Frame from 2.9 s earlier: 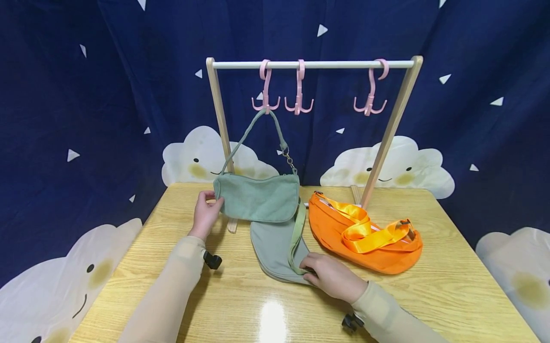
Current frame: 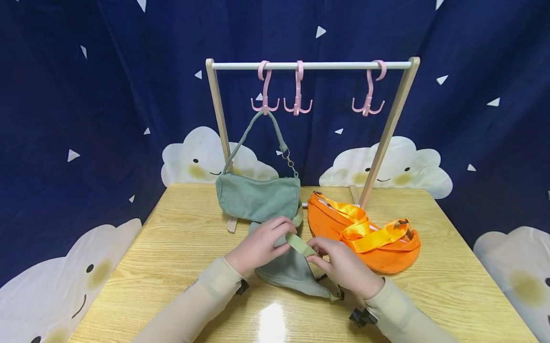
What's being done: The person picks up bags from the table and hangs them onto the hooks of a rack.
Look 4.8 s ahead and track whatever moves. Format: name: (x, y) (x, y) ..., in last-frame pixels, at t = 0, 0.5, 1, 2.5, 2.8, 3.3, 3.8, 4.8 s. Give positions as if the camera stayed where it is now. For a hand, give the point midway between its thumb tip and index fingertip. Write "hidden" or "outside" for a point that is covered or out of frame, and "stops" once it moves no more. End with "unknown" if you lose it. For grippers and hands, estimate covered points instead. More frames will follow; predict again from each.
gray-green crescent bag: (285, 264) (283, 261) (284, 260) (298, 252) (305, 253) (315, 247) (319, 236) (326, 228)
left hand: (296, 238) (297, 230) (299, 225) (305, 188) (307, 182) (307, 171) (307, 158) (304, 137)
right hand: (308, 255) (309, 240) (311, 236) (336, 194) (337, 188) (338, 173) (338, 159) (338, 134)

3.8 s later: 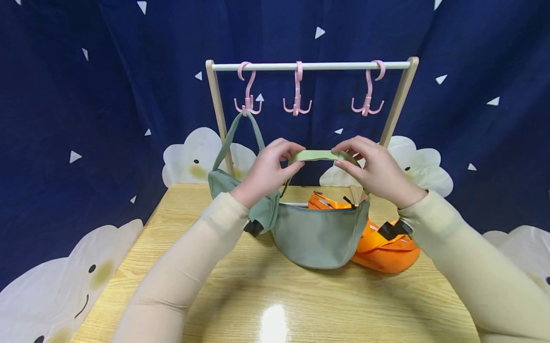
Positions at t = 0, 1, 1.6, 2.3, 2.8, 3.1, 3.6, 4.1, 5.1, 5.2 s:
gray-green crescent bag: (319, 235) (326, 228) (330, 215) (339, 212) (343, 214) (346, 210) (348, 214) (351, 212) (355, 220) (356, 220)
left hand: (306, 158) (303, 137) (304, 128) (316, 129) (326, 129) (330, 129) (333, 127) (336, 125) stops
right hand: (338, 159) (337, 134) (338, 119) (352, 114) (362, 114) (367, 113) (370, 110) (376, 107) (382, 108) (383, 106)

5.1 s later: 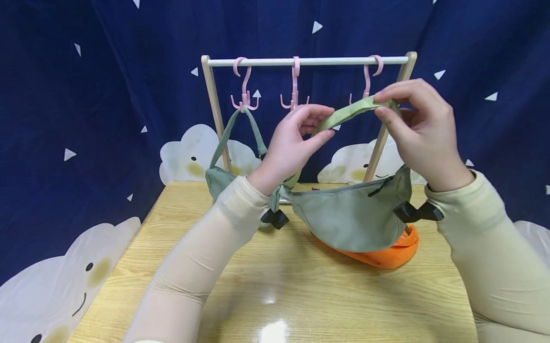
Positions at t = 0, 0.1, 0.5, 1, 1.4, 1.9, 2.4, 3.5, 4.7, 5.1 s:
gray-green crescent bag: (352, 217) (353, 217) (354, 215) (330, 220) (324, 220) (293, 210) (299, 203) (289, 194) (286, 199) (286, 200)
left hand: (335, 122) (335, 121) (338, 119) (330, 122) (304, 128) (291, 118) (282, 111) (277, 107) (280, 117) (281, 119)
right hand: (380, 104) (381, 102) (385, 100) (376, 106) (344, 125) (325, 119) (317, 110) (308, 99) (305, 110) (304, 110)

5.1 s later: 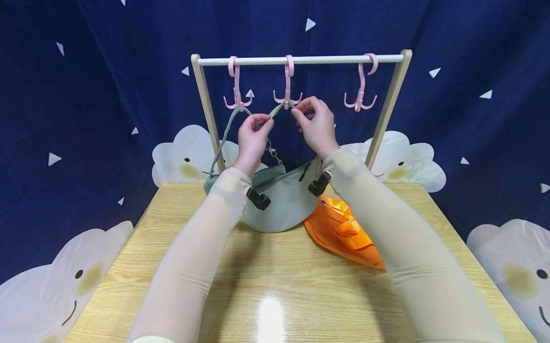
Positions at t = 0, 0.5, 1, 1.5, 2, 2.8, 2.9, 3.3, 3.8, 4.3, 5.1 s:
left hand: (274, 119) (274, 122) (272, 127) (261, 135) (263, 165) (274, 202) (275, 204) (286, 220) (296, 238) (303, 249) (307, 256)
right hand: (298, 110) (298, 112) (300, 118) (314, 123) (331, 147) (349, 194) (349, 199) (347, 214) (351, 230) (353, 238) (352, 243)

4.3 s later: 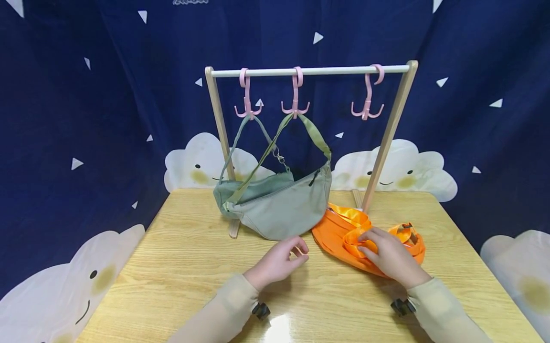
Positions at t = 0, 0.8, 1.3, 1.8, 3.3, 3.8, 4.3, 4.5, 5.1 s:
orange waist bag: (364, 245) (364, 245) (363, 244) (365, 241) (360, 258) (357, 261) (358, 262) (358, 262) (360, 266)
left hand: (310, 255) (314, 262) (315, 264) (318, 263) (339, 242) (345, 246) (345, 245) (343, 242) (337, 236)
right hand: (361, 245) (360, 250) (357, 252) (354, 255) (348, 247) (346, 251) (346, 254) (347, 249) (351, 241)

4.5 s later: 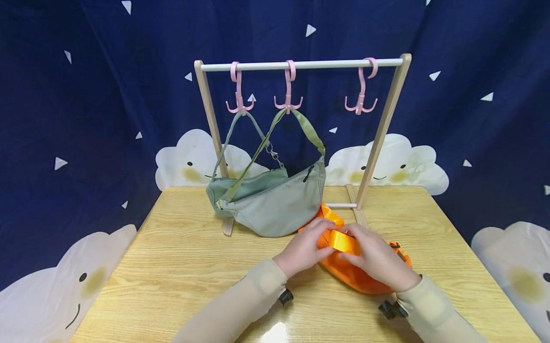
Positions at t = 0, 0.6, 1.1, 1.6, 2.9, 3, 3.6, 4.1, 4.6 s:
orange waist bag: (354, 262) (355, 265) (353, 273) (347, 286) (343, 288) (343, 287) (349, 281) (337, 262) (338, 263)
left hand: (338, 238) (332, 232) (331, 225) (330, 216) (338, 188) (339, 186) (340, 169) (341, 159) (334, 152)
right hand: (341, 245) (346, 237) (351, 230) (358, 221) (376, 193) (378, 190) (381, 171) (385, 158) (381, 144)

